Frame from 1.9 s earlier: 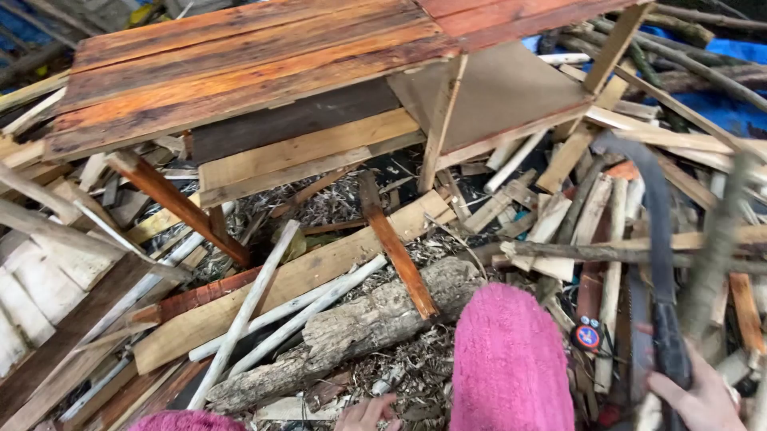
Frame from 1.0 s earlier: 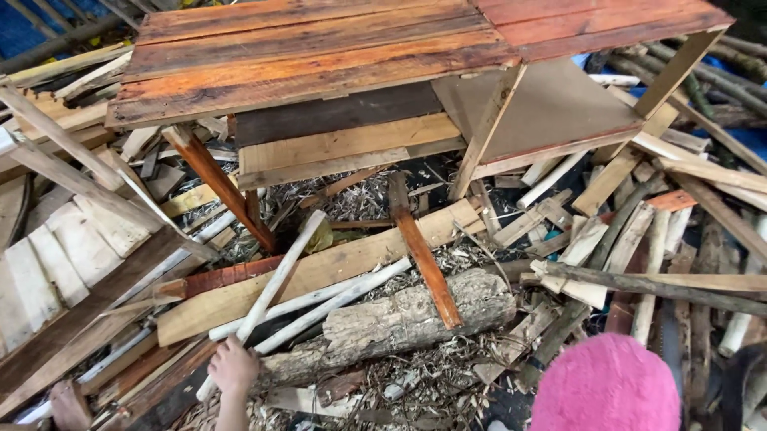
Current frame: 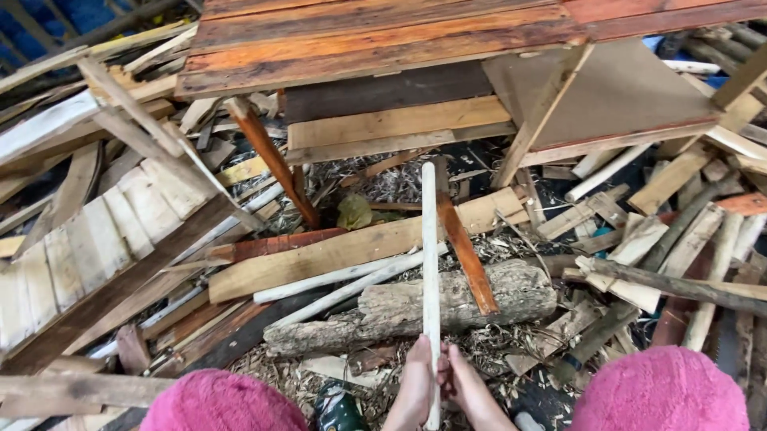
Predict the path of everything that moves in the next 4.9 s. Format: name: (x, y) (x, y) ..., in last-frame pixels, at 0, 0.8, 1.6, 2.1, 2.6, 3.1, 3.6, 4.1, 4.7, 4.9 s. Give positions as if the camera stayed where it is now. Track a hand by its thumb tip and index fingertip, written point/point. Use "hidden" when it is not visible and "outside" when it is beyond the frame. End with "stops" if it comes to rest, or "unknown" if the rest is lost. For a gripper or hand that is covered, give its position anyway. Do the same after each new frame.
peeled white stick: (430, 287) (447, 302) (448, 299) (512, 273) (445, 304) (442, 296) (441, 291) (436, 296) (434, 289) (435, 296)
peeled white stick: (348, 291) (348, 291) (347, 269) (401, 286) (421, 320) (424, 309) (421, 300) (422, 301) (419, 291) (424, 300)
left hand: (419, 338)/(445, 347) (323, 300)/(323, 302) (334, 276)/(322, 269) (397, 308)/(414, 319) (430, 327)/(443, 336) (441, 336)/(442, 333) (435, 327)/(433, 328) (435, 329)/(432, 328) (437, 333)/(430, 328) (440, 322)/(442, 324)
right hand: (454, 346)/(430, 364) (446, 381)/(442, 378) (449, 368)/(442, 366) (483, 337)/(480, 331) (443, 355)/(434, 359) (440, 358)/(435, 354) (432, 371)/(437, 344) (429, 378)/(434, 352) (424, 382)/(434, 358) (422, 380)/(424, 359)

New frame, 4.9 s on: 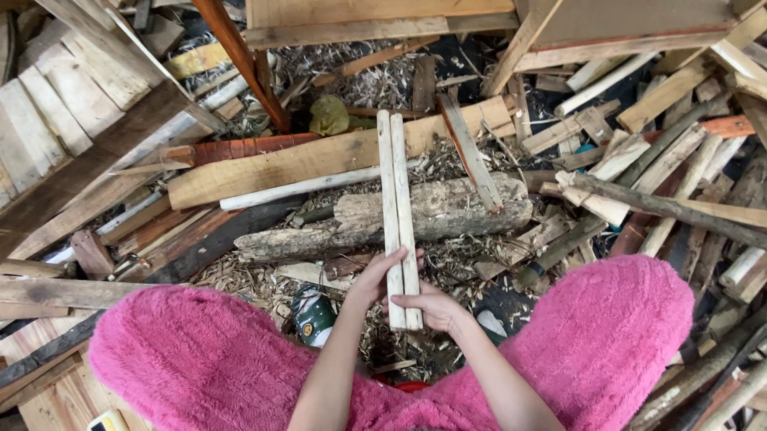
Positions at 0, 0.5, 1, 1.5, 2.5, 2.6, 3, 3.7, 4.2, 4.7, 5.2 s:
peeled white stick: (405, 219) (403, 211) (402, 212) (413, 220) (553, 259) (598, 267) (539, 193) (447, 195) (443, 172) stops
peeled white stick: (391, 219) (388, 210) (387, 212) (394, 218) (387, 133) (400, 143) (430, 175) (351, 205) (328, 191) (308, 184) (355, 184)
peeled white stick: (316, 184) (316, 184) (316, 184) (316, 184) (316, 184) (316, 184) (316, 184) (316, 184) (316, 184) (316, 184) (335, 195)
left hand: (408, 245)/(411, 248) (408, 248)/(413, 242) (413, 256)/(407, 252) (407, 239)/(407, 244) (399, 227)/(392, 203) (406, 230)/(401, 204) (431, 249)/(419, 230) (375, 226)/(371, 232) (328, 199)/(338, 195) (305, 197)/(315, 190) (348, 207)/(368, 190)
right hand: (388, 301)/(391, 282) (389, 294)/(395, 279) (399, 286)/(405, 277) (395, 282)/(400, 269) (559, 286)/(541, 274) (617, 313)/(581, 277) (499, 220)/(517, 228) (439, 233)/(449, 223) (397, 201)/(389, 187) (327, 182)/(321, 185) (341, 189)/(340, 202)

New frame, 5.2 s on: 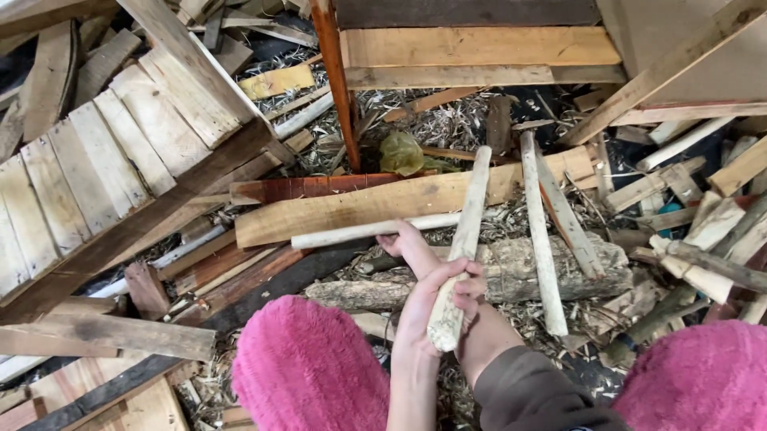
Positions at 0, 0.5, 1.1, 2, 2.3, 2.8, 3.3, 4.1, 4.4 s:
peeled white stick: (465, 239) (452, 202) (450, 266) (460, 278) (451, 262) (456, 262) (455, 254) stops
peeled white stick: (393, 227) (467, 266) (487, 305) (489, 279) (483, 268) (488, 268) (478, 256) (471, 251) (471, 253)
left hand: (463, 267)/(474, 246) (444, 256)/(459, 244) (456, 290)/(464, 287) (479, 326)/(471, 315) (471, 305)/(464, 306) (488, 307)/(473, 304) (484, 309)/(464, 296) (475, 304)/(461, 296) (476, 304)/(462, 297)
right hand: (396, 220)/(391, 232) (486, 231)/(428, 246) (479, 320)/(453, 312) (500, 346)/(489, 315) (495, 338)/(489, 301) (489, 341)/(488, 302) (474, 350)/(480, 315) (464, 350)/(466, 326) (466, 350)/(468, 328)

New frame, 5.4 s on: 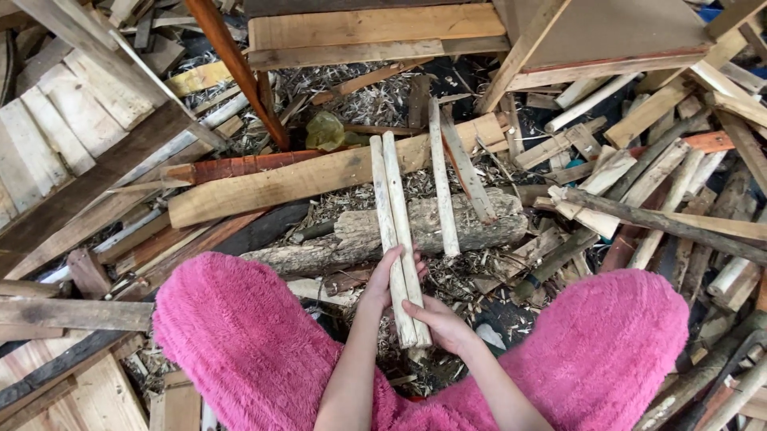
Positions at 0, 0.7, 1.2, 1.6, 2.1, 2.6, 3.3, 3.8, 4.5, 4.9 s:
peeled white stick: (388, 239) (392, 249) (385, 252) (403, 246) (445, 276) (381, 248) (381, 245) (386, 243) (385, 244) (392, 221)
peeled white stick: (404, 237) (410, 255) (583, 226) (489, 249) (472, 265) (400, 246) (398, 241) (403, 241) (402, 239) (407, 214)
left hand: (402, 246)/(414, 247) (406, 249)/(406, 258) (402, 257)/(396, 266) (419, 254)/(420, 259) (461, 295)/(461, 293) (408, 246)/(403, 252) (400, 250)/(399, 246) (406, 252)/(405, 249) (410, 253)/(406, 254) (410, 255)/(405, 257)
right hand: (403, 302)/(400, 300) (424, 297)/(403, 278) (589, 232)/(567, 205) (541, 168)/(510, 170) (523, 167)/(503, 175) (426, 253)/(414, 259) (405, 310)/(405, 293) (392, 302)/(397, 287) (390, 309)/(400, 292) (398, 272)/(398, 264)

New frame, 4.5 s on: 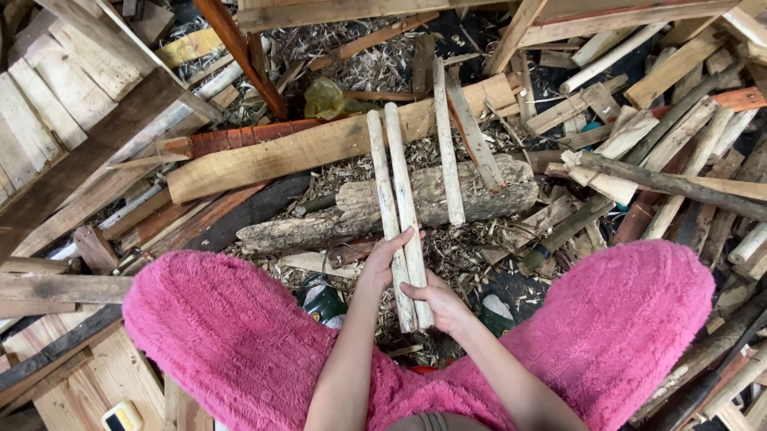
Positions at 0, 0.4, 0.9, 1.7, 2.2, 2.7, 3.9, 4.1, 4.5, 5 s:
peeled white stick: (389, 220) (394, 197) (384, 188) (370, 181) (368, 172) (370, 164) (357, 171) stops
peeled white stick: (407, 215) (412, 190) (400, 185) (387, 181) (384, 173) stops
flat pale wooden slat: (602, 180) (602, 180) (602, 180) (602, 180) (606, 175) (676, 142) (507, 246) (509, 246) (459, 248) (468, 256)
short pale wood offcut: hidden hidden hidden hidden hidden (623, 165) (532, 242) (535, 241) (529, 256) (520, 276)
left hand: (415, 230)/(412, 231) (416, 232)/(411, 234) (408, 232)/(405, 238) (383, 223)/(392, 229) (374, 244)/(360, 237) (385, 218)/(349, 195) (467, 281)/(442, 275) (468, 277)/(451, 281) (431, 242)/(462, 243) (424, 243)/(477, 303)
right hand: (395, 285)/(405, 269) (403, 249)/(404, 241) (406, 253)/(429, 231) (573, 209)/(562, 210) (603, 190)/(600, 192) (669, 169)/(667, 166) (540, 215)/(515, 201) (538, 215)/(520, 208) (557, 215)/(579, 212) (505, 212)/(501, 204)

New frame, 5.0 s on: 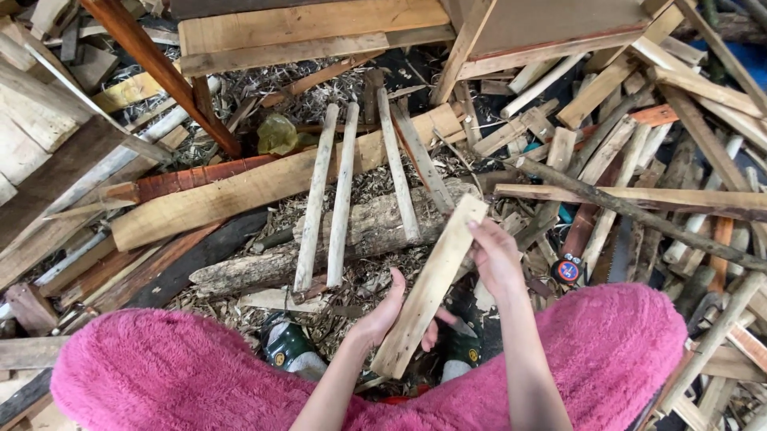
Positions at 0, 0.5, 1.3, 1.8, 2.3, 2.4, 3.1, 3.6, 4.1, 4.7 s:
flat pale wooden slat: (430, 285) (442, 236) (278, 236) (233, 177) (176, 119) (166, 115) (130, 95) (125, 90) (126, 95) (126, 100)
left hand: (393, 265)/(450, 322) (360, 257)/(361, 253) (158, 165)/(177, 162) (173, 169)/(150, 166) (164, 171)/(165, 165) (166, 175)/(166, 167) (149, 175)/(161, 171) (153, 176)/(168, 174) (158, 176)/(173, 175) (167, 176)/(178, 172)
right hand: (471, 228)/(467, 220) (511, 220)/(518, 219) (340, 285)/(322, 280) (259, 220)/(250, 190) (201, 165)/(195, 137) (198, 161)/(192, 132) (160, 144)/(156, 114) (154, 119)/(148, 97) (159, 126)/(152, 111) (159, 126)/(157, 113)

